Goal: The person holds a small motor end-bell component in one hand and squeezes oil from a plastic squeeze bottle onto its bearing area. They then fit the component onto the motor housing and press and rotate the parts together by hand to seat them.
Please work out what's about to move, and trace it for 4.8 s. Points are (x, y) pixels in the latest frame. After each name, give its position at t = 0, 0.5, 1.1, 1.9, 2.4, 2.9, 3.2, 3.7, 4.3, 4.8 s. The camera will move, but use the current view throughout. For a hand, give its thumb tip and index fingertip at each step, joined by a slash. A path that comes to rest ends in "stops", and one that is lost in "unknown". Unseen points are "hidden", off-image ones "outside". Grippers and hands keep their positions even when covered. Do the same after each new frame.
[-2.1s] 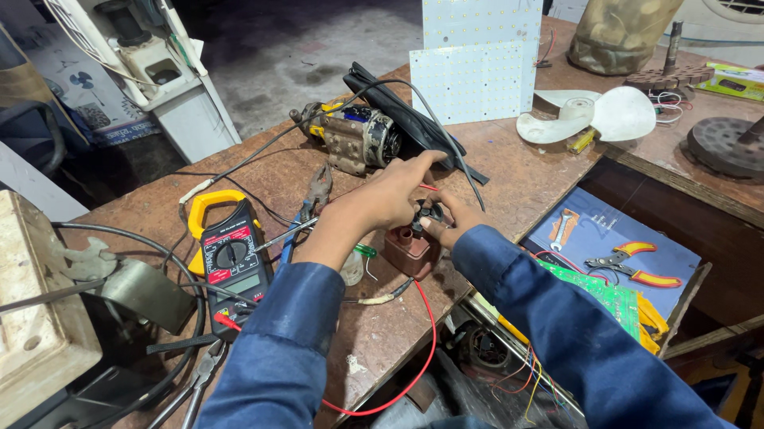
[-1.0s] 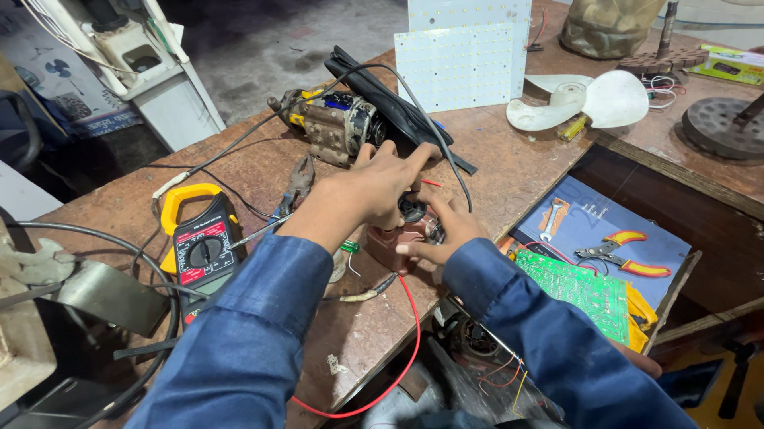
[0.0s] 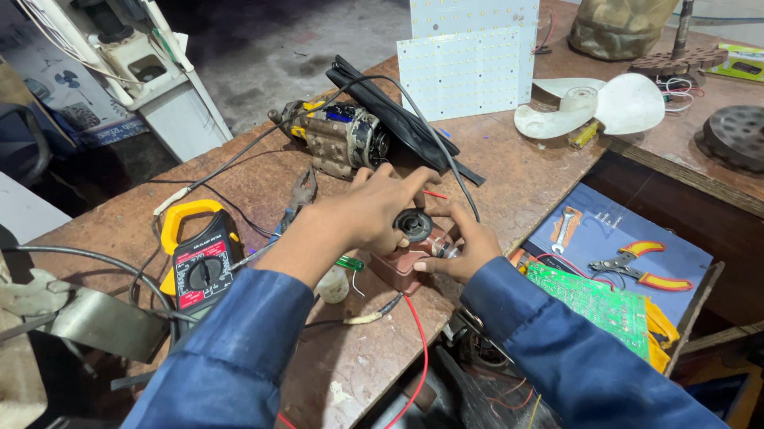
left hand: (398, 249)/(435, 179) (395, 254)/(434, 183) (397, 253)/(434, 186) (392, 248)/(438, 179) (384, 250)/(434, 182) (387, 249)/(434, 182) (388, 256)/(434, 186) (386, 255)/(436, 189) (388, 257)/(432, 194) (387, 250)/(429, 193)
right hand: (419, 268)/(429, 213) (416, 273)/(430, 212) (414, 269)/(429, 211) (410, 259)/(423, 220) (411, 257)/(424, 214) (411, 257)/(425, 217) (410, 258)/(423, 217) (415, 251)/(424, 216) stops

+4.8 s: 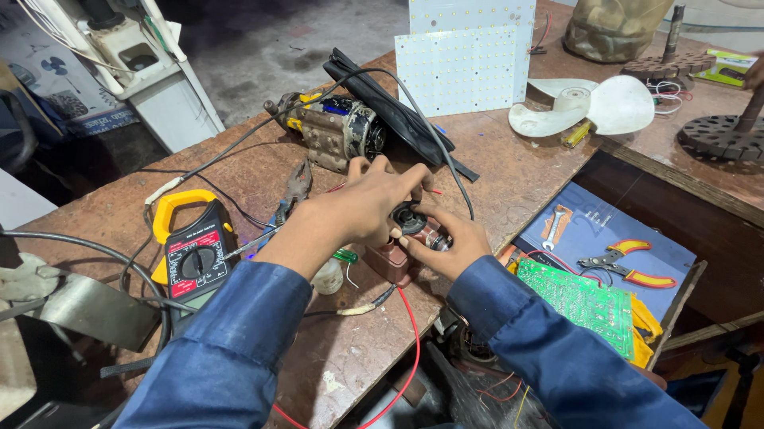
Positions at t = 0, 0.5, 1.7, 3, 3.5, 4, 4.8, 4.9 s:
right hand: (407, 245)/(415, 210) (408, 244)/(416, 209) (410, 244)/(424, 212) (413, 219)/(420, 203) (423, 220)/(426, 201) stops

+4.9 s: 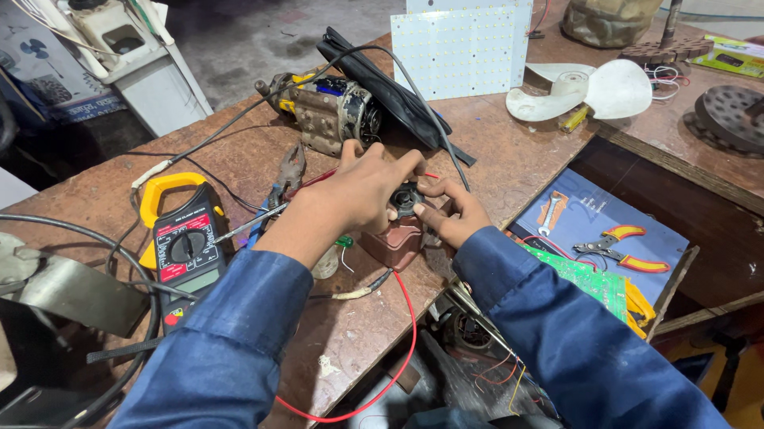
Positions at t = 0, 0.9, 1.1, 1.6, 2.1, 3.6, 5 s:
black round motor end-bell: (405, 199) (405, 202) (407, 202) (410, 201) (411, 204) (410, 208) (414, 211)
left hand: (382, 221)/(418, 169) (382, 223)/(412, 183) (380, 225)/(413, 185) (382, 226)/(416, 183) (386, 226)/(414, 190) (393, 218)/(413, 193) (396, 222)/(407, 208)
right hand: (418, 210)/(421, 196) (417, 211)/(423, 190) (421, 211)/(425, 190) (404, 227)/(426, 189) (406, 227)/(423, 194) (406, 228)/(422, 214) (411, 232)/(429, 215)

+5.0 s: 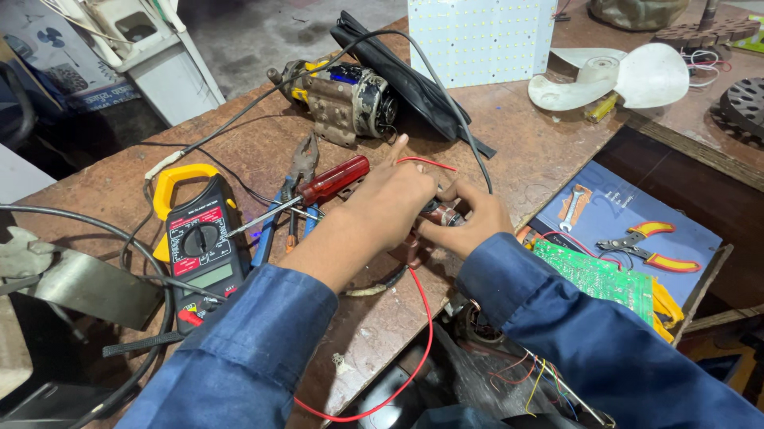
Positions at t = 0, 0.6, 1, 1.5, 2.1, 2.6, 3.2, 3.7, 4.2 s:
left hand: (410, 215)/(422, 201) (408, 215)/(421, 196) (408, 242)/(425, 199) (417, 226)/(431, 194) (411, 244)/(433, 197) (409, 249)/(425, 198) (407, 232)/(424, 198) (412, 227)/(431, 193) (404, 216)/(419, 190)
right hand: (425, 226)/(443, 208) (425, 226)/(446, 206) (424, 223)/(439, 186) (423, 224)/(449, 204) (424, 224)/(444, 210) (424, 225)/(443, 205) (424, 224)/(442, 204) (421, 223)/(443, 206) (417, 221)/(437, 203)

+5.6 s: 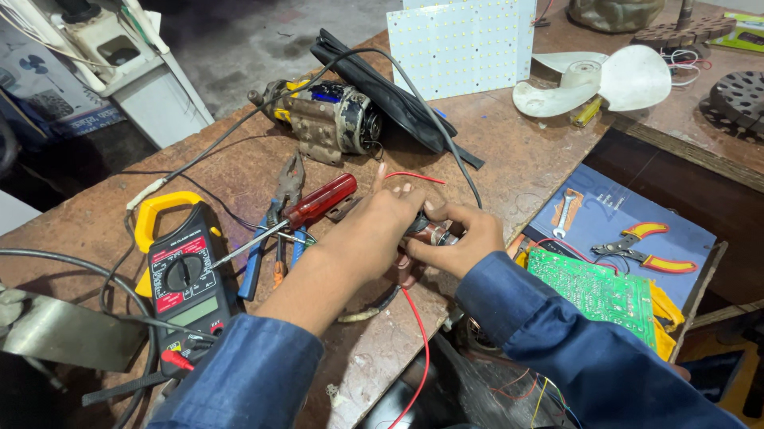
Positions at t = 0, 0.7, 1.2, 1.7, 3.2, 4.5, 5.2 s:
left hand: (401, 262)/(420, 214) (406, 244)/(424, 206) (405, 249)/(420, 209) (410, 241)/(425, 206) (409, 234)/(423, 199) (407, 238)/(425, 195) (406, 239)/(424, 195)
right hand: (413, 245)/(431, 224) (415, 239)/(434, 220) (415, 237)/(435, 216) (417, 236)/(437, 218) (418, 232)/(447, 208) (413, 235)/(431, 184) (416, 233)/(433, 185)

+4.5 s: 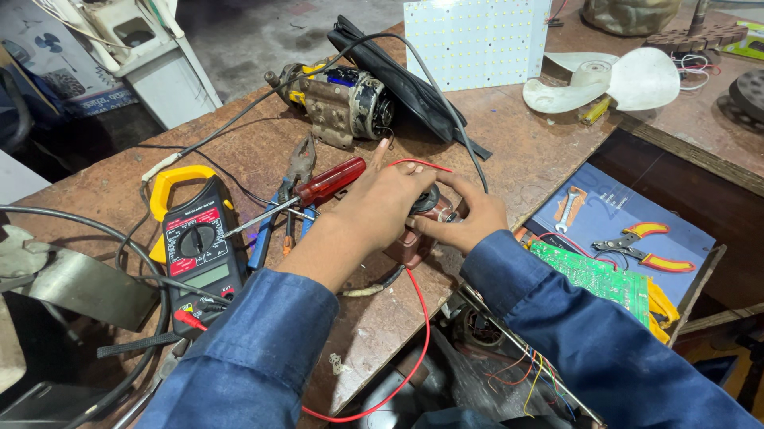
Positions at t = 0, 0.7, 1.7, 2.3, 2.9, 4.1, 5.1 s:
left hand: (411, 226)/(431, 185) (409, 227)/(429, 185) (413, 223)/(430, 184) (421, 213)/(431, 187) (419, 219)/(437, 177) (420, 215)/(438, 179) (415, 212)/(433, 183)
right hand: (417, 224)/(437, 175) (419, 222)/(438, 177) (419, 224)/(441, 179) (429, 213)/(442, 175) (436, 207)/(439, 179) (430, 208)/(435, 180) (431, 210)/(435, 183)

